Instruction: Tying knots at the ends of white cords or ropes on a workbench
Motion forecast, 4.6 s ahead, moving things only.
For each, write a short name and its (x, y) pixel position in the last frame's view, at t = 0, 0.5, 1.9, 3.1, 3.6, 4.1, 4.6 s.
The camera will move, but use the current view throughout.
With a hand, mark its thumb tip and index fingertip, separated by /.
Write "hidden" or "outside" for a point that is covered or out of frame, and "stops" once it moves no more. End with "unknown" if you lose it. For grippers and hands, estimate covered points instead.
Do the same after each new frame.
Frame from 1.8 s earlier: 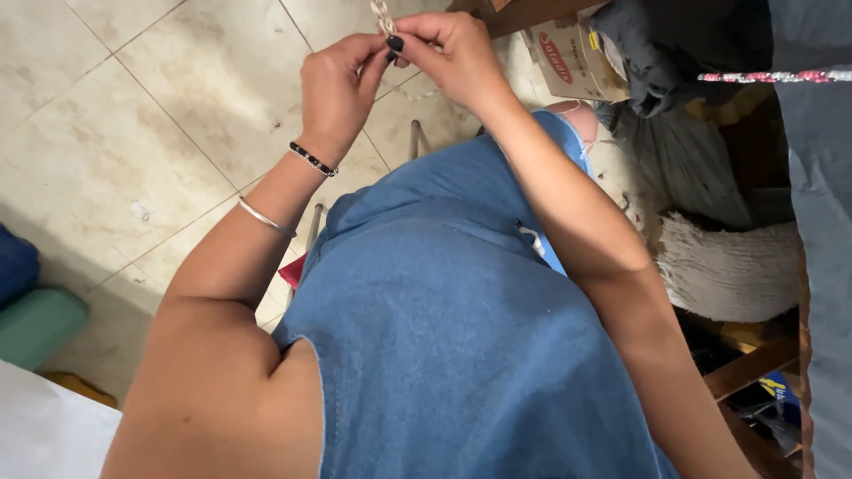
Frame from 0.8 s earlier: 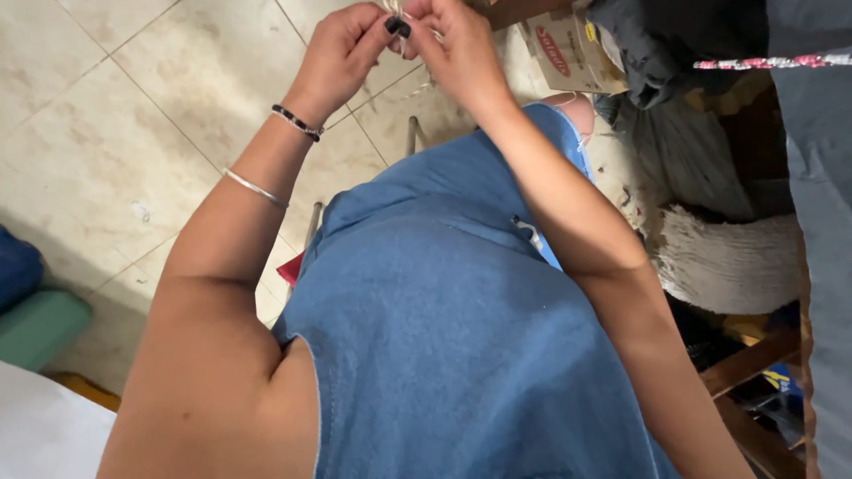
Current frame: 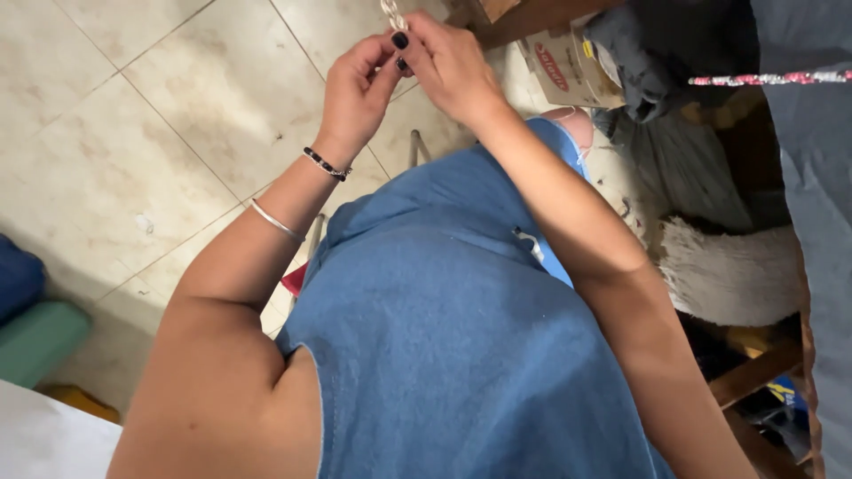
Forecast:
braided white cord: (397, 21) (394, 31) (409, 37) (411, 33) (416, 43) (404, 34) (404, 42)
left hand: (402, 55)/(410, 51) (410, 110)/(416, 110) (413, 66)/(416, 72) (414, 47)/(415, 67) (417, 62)/(421, 66) (404, 69)/(413, 59) (399, 99)/(411, 97)
right hand: (400, 34)/(406, 47) (397, 50)/(384, 41) (423, 32)/(406, 11) (421, 54)/(415, 25) (422, 93)/(410, 92) (413, 46)/(409, 39) (410, 55)/(400, 40)

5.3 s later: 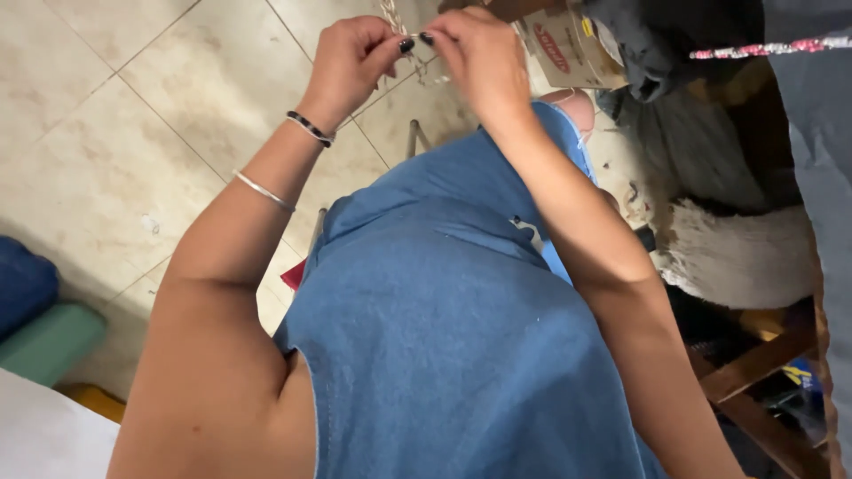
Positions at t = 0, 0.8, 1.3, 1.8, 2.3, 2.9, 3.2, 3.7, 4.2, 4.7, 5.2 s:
braided white cord: (398, 28) (399, 34) (407, 36) (412, 35) (411, 37) (416, 44) (411, 31) (397, 41) (411, 49) (412, 46) (421, 59)
left hand: (407, 39)/(393, 65) (398, 65)/(392, 42) (410, 98)/(415, 93) (418, 48)/(423, 76) (423, 48)/(425, 66) (424, 56)/(428, 62) (422, 58)/(427, 64) (405, 77)/(390, 43) (416, 98)/(415, 103) (422, 55)/(422, 81) (433, 71)/(432, 81)
right hand: (436, 35)/(427, 32) (402, 46)/(400, 35) (412, 47)/(407, 36) (423, 47)/(421, 33) (429, 52)/(429, 27) (439, 91)/(434, 93) (419, 41)/(419, 46) (414, 60)/(408, 61) (418, 57)/(416, 52) (427, 59)/(426, 55) (423, 108)/(419, 121)

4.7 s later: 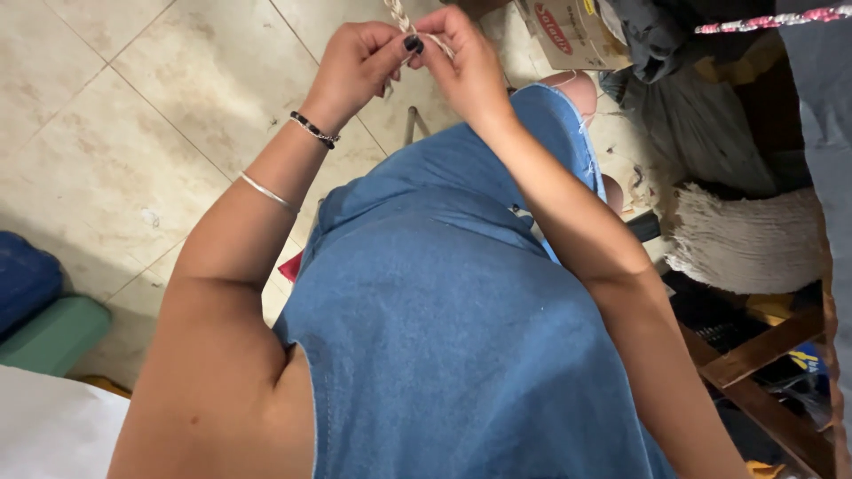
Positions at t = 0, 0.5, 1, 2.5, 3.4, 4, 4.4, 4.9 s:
braided white cord: (405, 27) (415, 41) (408, 36) (420, 29) (402, 45) (398, 49) (407, 51) (413, 45)
left hand: (415, 37)/(416, 64) (427, 53)/(426, 63) (415, 57)/(401, 49) (429, 40)/(436, 58) (407, 66)/(414, 67) (424, 112)/(429, 118) (421, 122)/(420, 135) (396, 56)/(393, 32)
right hand: (420, 40)/(420, 36) (419, 92)/(414, 106) (414, 55)/(411, 41) (458, 61)/(452, 61) (416, 55)/(406, 52) (419, 62)/(407, 53) (421, 57)/(412, 51) (429, 58)/(423, 51)

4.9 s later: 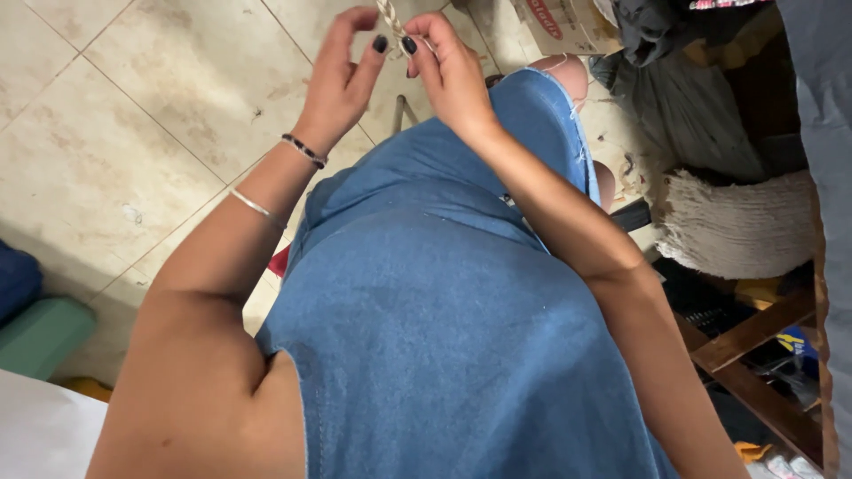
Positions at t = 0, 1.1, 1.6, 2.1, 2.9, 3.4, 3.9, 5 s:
braided white cord: (397, 29) (399, 28) (388, 41) (389, 35) (395, 45) (441, 32) (489, 71) (518, 41)
left hand: (379, 41)/(375, 15) (399, 65)/(412, 70) (398, 62)/(385, 53) (393, 59)/(394, 64) (428, 80)/(411, 81) (397, 74)/(443, 50) (472, 39)/(445, 57) (509, 28)/(492, 45)
right hand: (414, 42)/(407, 35) (400, 51)/(405, 35) (405, 56)/(404, 58) (398, 56)/(391, 48) (404, 62)/(403, 60) (456, 45)/(450, 45) (490, 55)/(503, 54) (526, 56)/(520, 43)

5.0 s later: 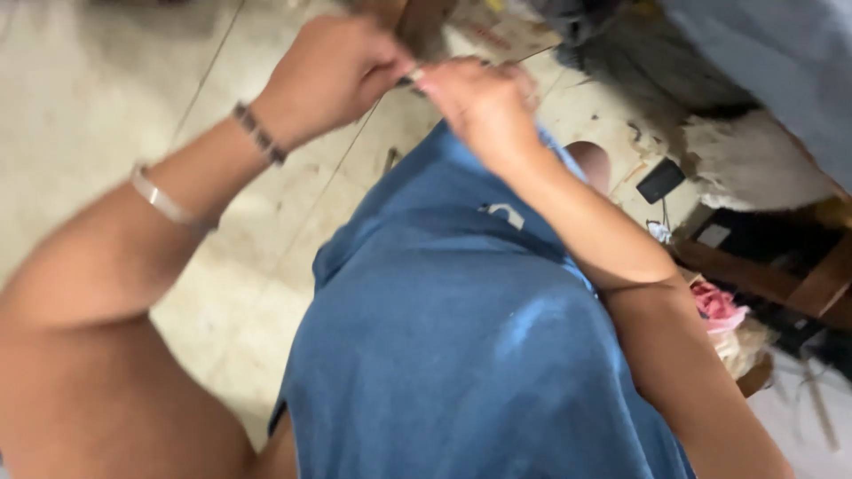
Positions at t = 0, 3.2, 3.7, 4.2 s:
braided white cord: (415, 75) outside outside outside
left hand: (404, 67)/(397, 84) (303, 55)/(307, 56) outside outside

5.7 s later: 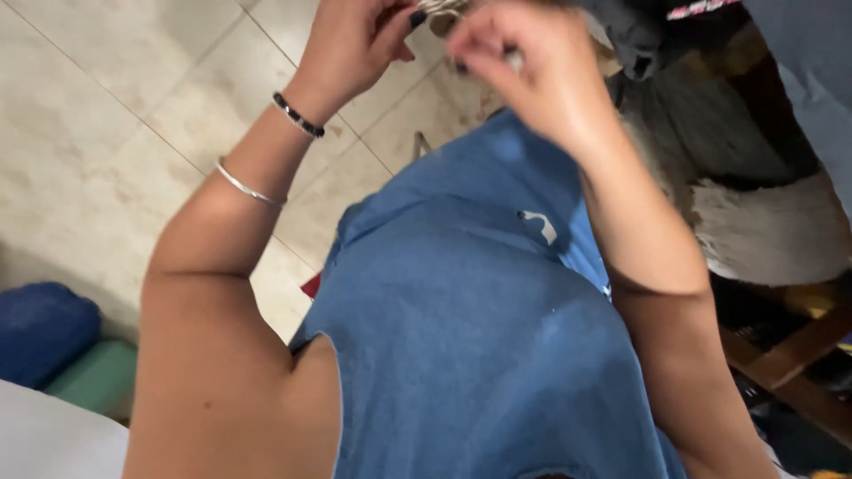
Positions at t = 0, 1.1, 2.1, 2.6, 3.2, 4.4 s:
braided white cord: (431, 7) (454, 60) (430, 90) (416, 102) (411, 109) (404, 122)
short thin white string: hidden (500, 47) (455, 99) (438, 118) hidden (424, 135)
left hand: (414, 9)/(407, 33) (431, 55)/(436, 62) (430, 112)/(440, 99) (427, 120)/(435, 118) (426, 140)/(435, 137) (412, 132)/(404, 150)
right hand: (467, 49)/(490, 56) outside/(546, 6) (451, 114)/(447, 110) (465, 123)/(451, 122) (480, 29)/(497, 63) (443, 141)/(446, 136)

